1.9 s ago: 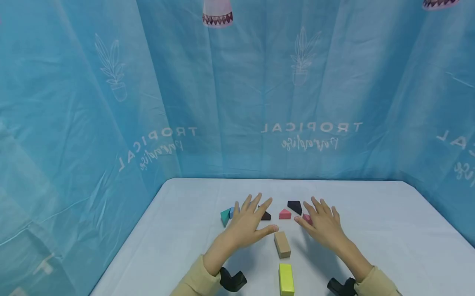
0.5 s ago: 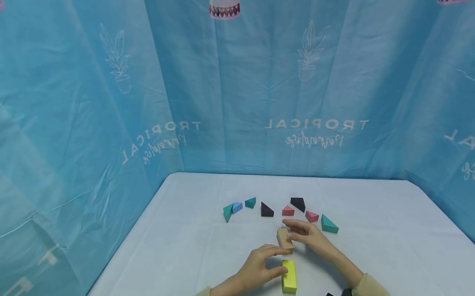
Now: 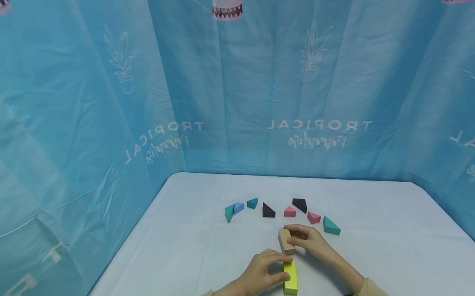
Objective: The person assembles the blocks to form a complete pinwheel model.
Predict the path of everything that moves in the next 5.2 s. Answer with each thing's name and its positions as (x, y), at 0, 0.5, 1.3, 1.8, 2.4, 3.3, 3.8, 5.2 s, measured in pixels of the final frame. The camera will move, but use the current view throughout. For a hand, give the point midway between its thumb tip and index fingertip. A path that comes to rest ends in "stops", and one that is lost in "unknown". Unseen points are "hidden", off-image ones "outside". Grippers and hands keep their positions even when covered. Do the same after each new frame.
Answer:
tan wooden rectangular block: (286, 241) (288, 244) (288, 248) stops
small pink triangle block: (314, 218) (314, 218) (314, 218) (314, 218) (314, 218) (314, 218) (312, 217) (288, 231)
left hand: (286, 265) (286, 266) (286, 266) (286, 266) (285, 266) (285, 251) stops
right hand: (280, 231) (282, 235) (282, 239) (282, 241) (283, 241) (313, 215) (310, 215) (284, 222)

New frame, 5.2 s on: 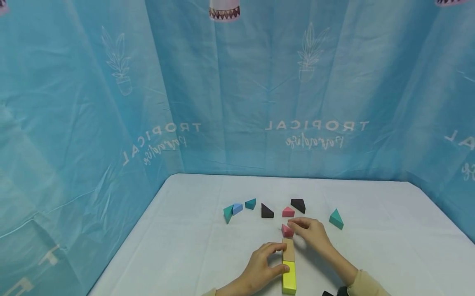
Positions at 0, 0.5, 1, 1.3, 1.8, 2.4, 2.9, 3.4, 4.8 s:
large green triangle block: (336, 219) (336, 219) (336, 219) (336, 219) (336, 219) (336, 219) (336, 219) (336, 218) (297, 220)
right hand: (283, 222) (278, 227) (278, 231) (278, 230) (275, 229) (289, 215) (332, 201) (328, 211) (293, 219)

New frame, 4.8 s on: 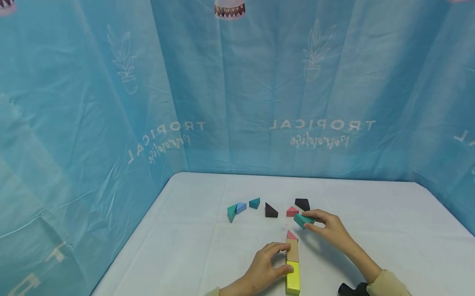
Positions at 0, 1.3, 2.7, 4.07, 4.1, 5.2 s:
large green triangle block: (303, 220) (297, 234) stops
right hand: (297, 218) (292, 227) (289, 208) (288, 209) stops

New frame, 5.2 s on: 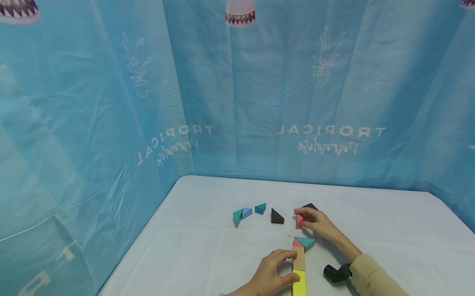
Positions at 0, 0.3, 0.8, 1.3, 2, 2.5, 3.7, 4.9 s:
small pink triangle block: (299, 221) (299, 221) (301, 226) (301, 230) (301, 233) stops
right hand: (292, 216) (292, 217) (294, 221) (294, 222) (294, 226) (294, 226) (308, 205) (311, 207)

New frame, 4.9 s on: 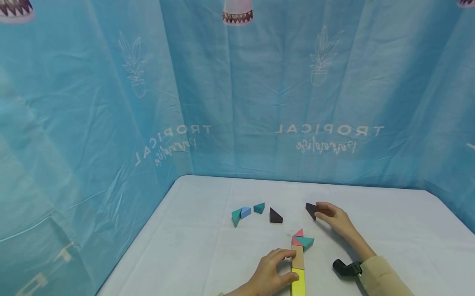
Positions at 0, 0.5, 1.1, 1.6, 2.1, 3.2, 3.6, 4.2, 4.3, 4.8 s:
black triangle block: (312, 210) (315, 211) (313, 213) (300, 217) (299, 219) (296, 226) stops
right hand: (310, 206) (307, 207) (305, 208) (294, 211) (294, 209) (289, 218) (289, 219) (296, 216) (296, 222) (296, 243)

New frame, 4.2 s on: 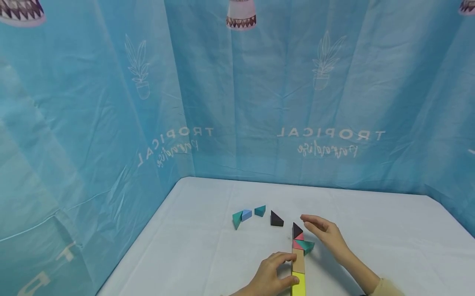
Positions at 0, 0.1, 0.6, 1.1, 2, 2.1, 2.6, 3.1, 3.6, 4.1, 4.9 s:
dark teal triangle block: (260, 211) (260, 211) (260, 211) (260, 211) (260, 211) (260, 211) (259, 207) (262, 213) (262, 212) (259, 209) (278, 214)
left hand: (293, 265) (293, 265) (293, 264) (293, 263) (273, 212) (267, 203) (261, 200) (257, 203) (257, 205) (254, 206) (276, 210)
right hand: (297, 219) (297, 225) (297, 246) (293, 259) stops

